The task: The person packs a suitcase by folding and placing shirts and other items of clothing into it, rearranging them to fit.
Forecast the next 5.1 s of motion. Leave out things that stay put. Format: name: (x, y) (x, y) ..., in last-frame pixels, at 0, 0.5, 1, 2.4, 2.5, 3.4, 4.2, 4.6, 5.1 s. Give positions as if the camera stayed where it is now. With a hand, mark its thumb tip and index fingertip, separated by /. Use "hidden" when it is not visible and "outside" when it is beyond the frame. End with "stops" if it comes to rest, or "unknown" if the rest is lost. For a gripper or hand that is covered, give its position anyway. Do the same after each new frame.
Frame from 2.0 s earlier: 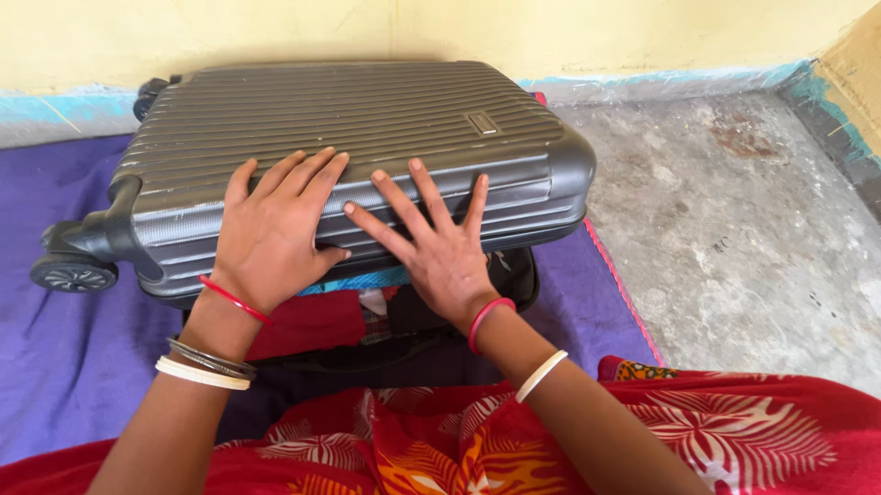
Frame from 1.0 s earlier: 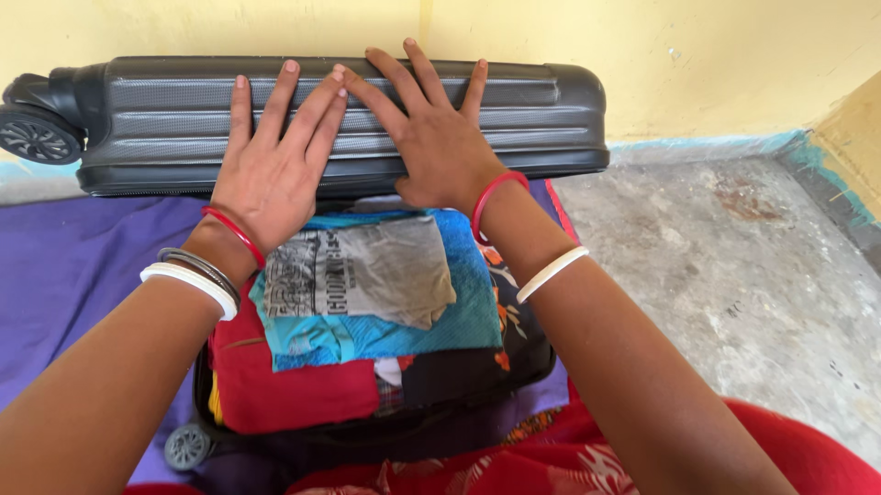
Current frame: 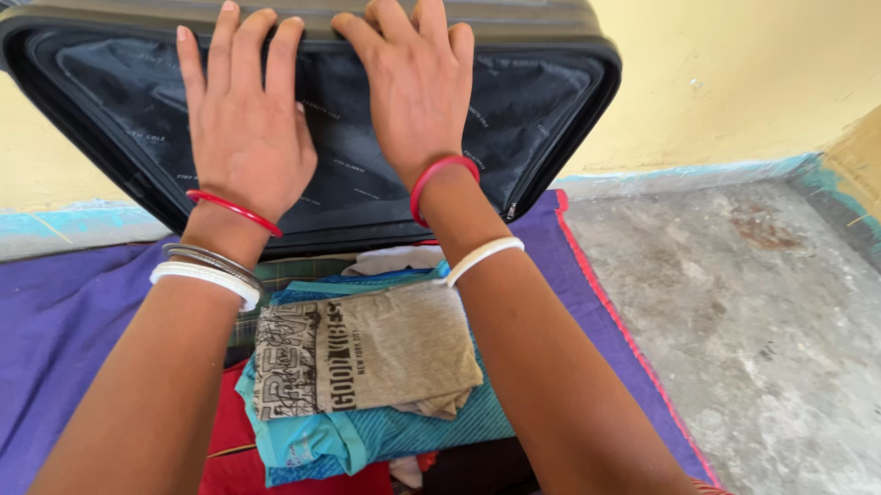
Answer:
dark grey hard-shell suitcase lid: (330, 131) (331, 135) (340, 121) (344, 239) stops
grey 'Good Vibes' printed T-shirt: (366, 352) (366, 352) (366, 352) (366, 352) (366, 352) (350, 361) (380, 411) (365, 362) (368, 384)
left hand: (290, 109)/(289, 32) (308, 86)/(286, 10) (331, 120)/(293, 7) (291, 409)/(298, 395) (290, 411)/(280, 395) (297, 387)/(271, 365) (291, 403)/(353, 369) (409, 469)/(418, 408) (379, 430)/(307, 388)
right hand: (375, 53)/(347, 16) (354, 80)/(353, 1) (335, 121)/(349, 26) (453, 383)/(429, 345) (444, 407)/(423, 363) (402, 448)/(398, 382) (440, 406)/(364, 408) (469, 360)/(405, 363) (457, 356)/(423, 359)

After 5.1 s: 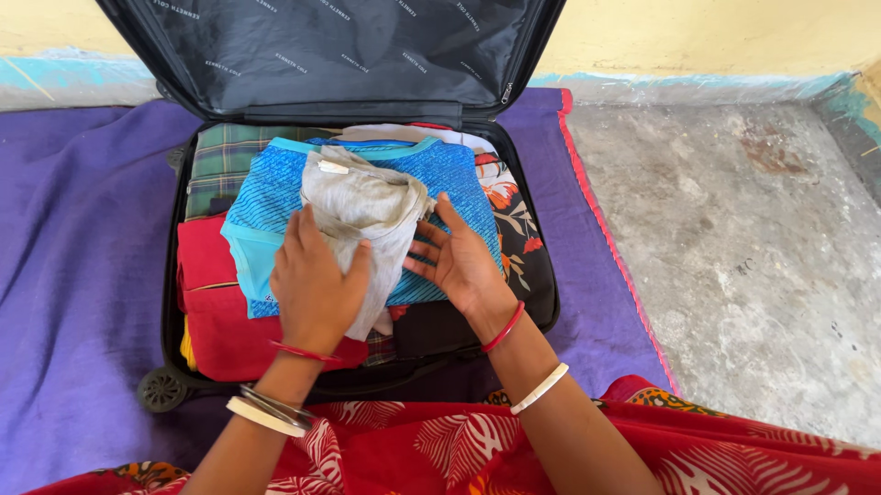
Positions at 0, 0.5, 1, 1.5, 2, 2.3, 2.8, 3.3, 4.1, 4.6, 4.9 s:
grey 'Good Vibes' printed T-shirt: (363, 227) (369, 236) (406, 203) (383, 227) (402, 229) (414, 223) (384, 173) (324, 221) (305, 232) (313, 240) (348, 237)
left hand: (368, 247)/(307, 201) (335, 261)/(347, 202) (341, 227)/(387, 192) (440, 240)/(417, 201) (460, 221)/(433, 207) (459, 219)/(433, 197) (365, 181)/(368, 151) (212, 208)/(216, 179) (169, 215)/(171, 195) (187, 239)/(127, 204) (357, 229)/(346, 186)
right hand: (443, 194)/(414, 203) (403, 213)/(414, 215) (470, 196)/(451, 195) (459, 246)/(457, 209) (465, 232)/(457, 215) (474, 223)/(461, 198) (434, 174)/(447, 145) (486, 159)/(473, 144) (473, 227)/(483, 191) (465, 247)/(465, 215) (462, 257)/(463, 217)

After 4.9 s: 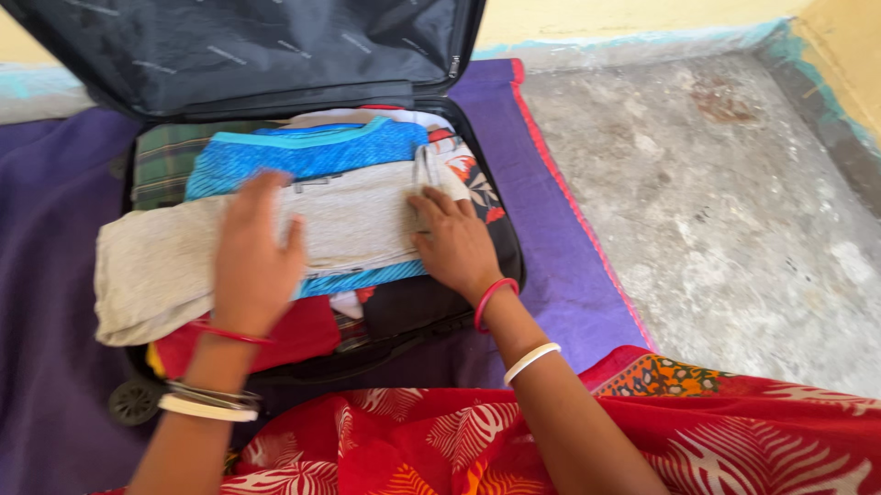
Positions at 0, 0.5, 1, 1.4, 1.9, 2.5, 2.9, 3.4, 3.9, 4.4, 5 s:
grey 'Good Vibes' printed T-shirt: (296, 231) (307, 240) (298, 234) (297, 236) (285, 241) (248, 248) (242, 250) (244, 252) (312, 224) (318, 231) (297, 236)
left hand: (298, 221)/(280, 177) (425, 245)/(418, 205) (431, 252)/(417, 214) (429, 256)/(417, 222) (354, 188)/(370, 179) (324, 237)/(305, 184) (306, 238)/(293, 193) (321, 217)/(303, 196) (375, 181)/(366, 148) (320, 176)/(390, 183) (260, 206)/(277, 190)
right hand: (416, 239)/(413, 198) (434, 240)/(425, 210) (471, 226)/(478, 212) (473, 219)/(462, 228) (414, 197)/(419, 173) (371, 224)/(360, 193) (389, 218)/(387, 186) (361, 220)/(377, 198) (415, 156)/(419, 133) (393, 187)/(397, 157) (345, 214)/(309, 184)

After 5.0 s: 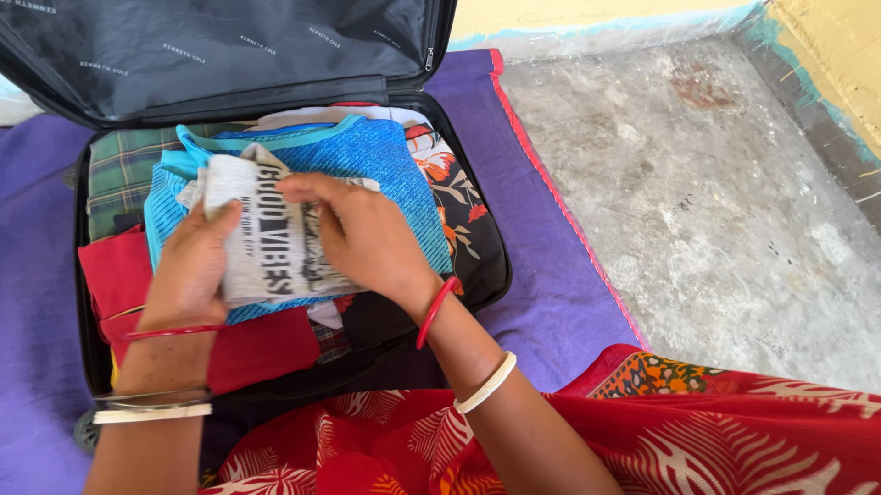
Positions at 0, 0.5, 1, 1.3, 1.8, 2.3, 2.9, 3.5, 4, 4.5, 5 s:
grey 'Good Vibes' printed T-shirt: (275, 234) (254, 232) (258, 241) (258, 242) (261, 235) (246, 236) (250, 239) (262, 241) (246, 226) (197, 177) (283, 175)
left hand: (234, 205)/(252, 187) (190, 206)/(179, 182) (178, 211)/(171, 181) (180, 228)/(171, 183) (197, 247)/(180, 183) (183, 256)/(177, 187) (247, 237)/(234, 195) (199, 238)/(177, 241) (202, 231)/(193, 238) (149, 204)/(180, 163) (235, 195)/(248, 170)
right hand: (323, 209)/(283, 179) (271, 253)/(248, 222) (264, 198)/(252, 183) (244, 188)/(252, 180) (249, 168)/(256, 158) (247, 198)/(235, 164) (264, 240)/(265, 190) (342, 225)/(376, 210) (285, 192)/(292, 179) (248, 122)/(229, 102) (373, 121)/(372, 113)

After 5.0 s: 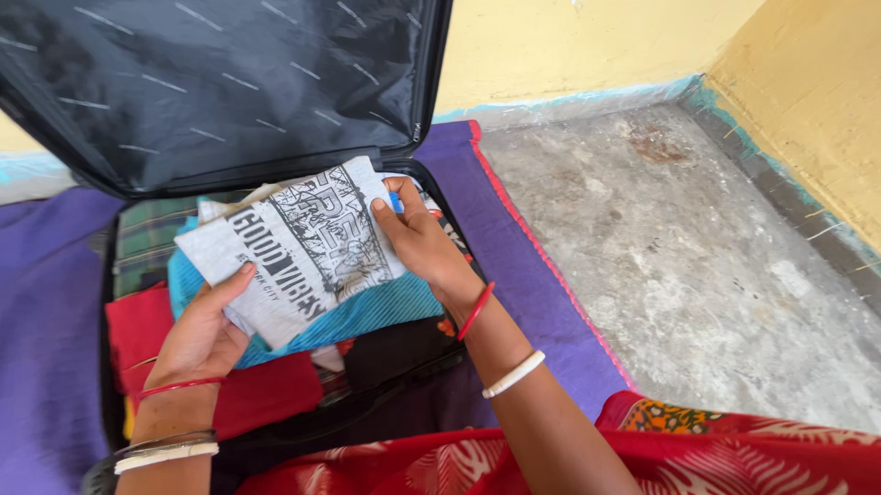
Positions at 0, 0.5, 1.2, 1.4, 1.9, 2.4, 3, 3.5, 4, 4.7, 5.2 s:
grey 'Good Vibes' printed T-shirt: (296, 250) (438, 209) (520, 215) (508, 215) (489, 213) (480, 220) (482, 221) (493, 232) stops
blue striped shirt with turquoise trim: (337, 319) (337, 319) (337, 319) (337, 319) (337, 319) (337, 319) (337, 319) (337, 319) (337, 319) (337, 319) (296, 292)
left hand: (251, 269)/(261, 245) (399, 218)/(392, 198) (514, 228)/(522, 207) (510, 229)/(511, 206) (495, 228)/(490, 204) (483, 233)/(473, 213) (496, 267)/(477, 239) (497, 217)/(487, 198) (376, 191)/(383, 195) (268, 331)/(231, 307) (222, 345)/(194, 329)
right hand: (374, 202)/(372, 194) (500, 167)/(499, 159) (568, 205)/(551, 197) (554, 213)/(539, 198) (532, 222)/(526, 203) (518, 234)/(512, 213) (520, 249)/(510, 224) (512, 181)/(508, 175) (469, 181)/(432, 187) (373, 273)/(363, 262) (325, 339)/(320, 308)

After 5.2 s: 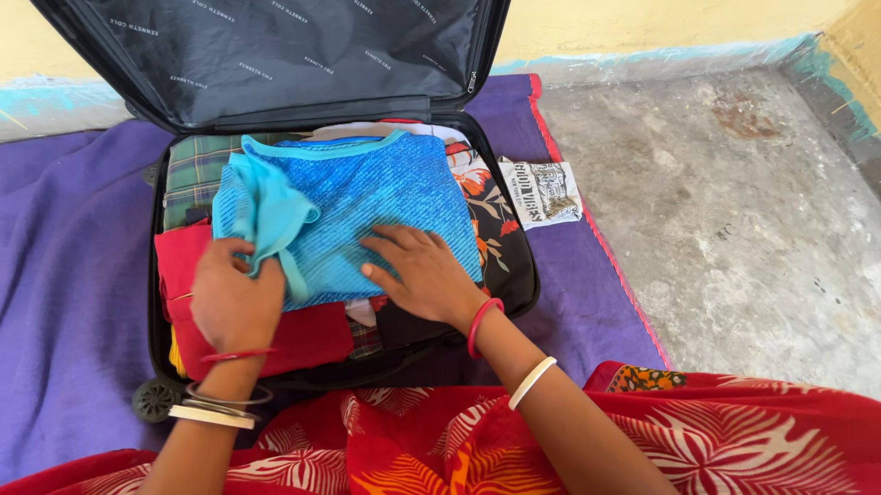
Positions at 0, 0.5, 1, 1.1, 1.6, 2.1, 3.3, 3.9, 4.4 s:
blue striped shirt with turquoise trim: (344, 217) (337, 218) (340, 218) (340, 217) (349, 218) (348, 219) (363, 205) (358, 215) (377, 215)
left hand: (272, 265)/(248, 247) (304, 263)/(238, 232) (258, 242)/(216, 244) (259, 239)/(249, 241) (261, 247)/(229, 237) (258, 269)/(233, 290) (231, 254)/(325, 269) (238, 244)/(253, 234) (306, 258)/(318, 238)
right hand: (367, 270)/(364, 241) (400, 250)/(398, 227) (384, 257)/(381, 231) (379, 262)/(377, 234) (357, 266)/(354, 232) (327, 279)/(324, 239) (317, 232)/(315, 218) (304, 275)/(319, 259) (306, 264)/(342, 207)

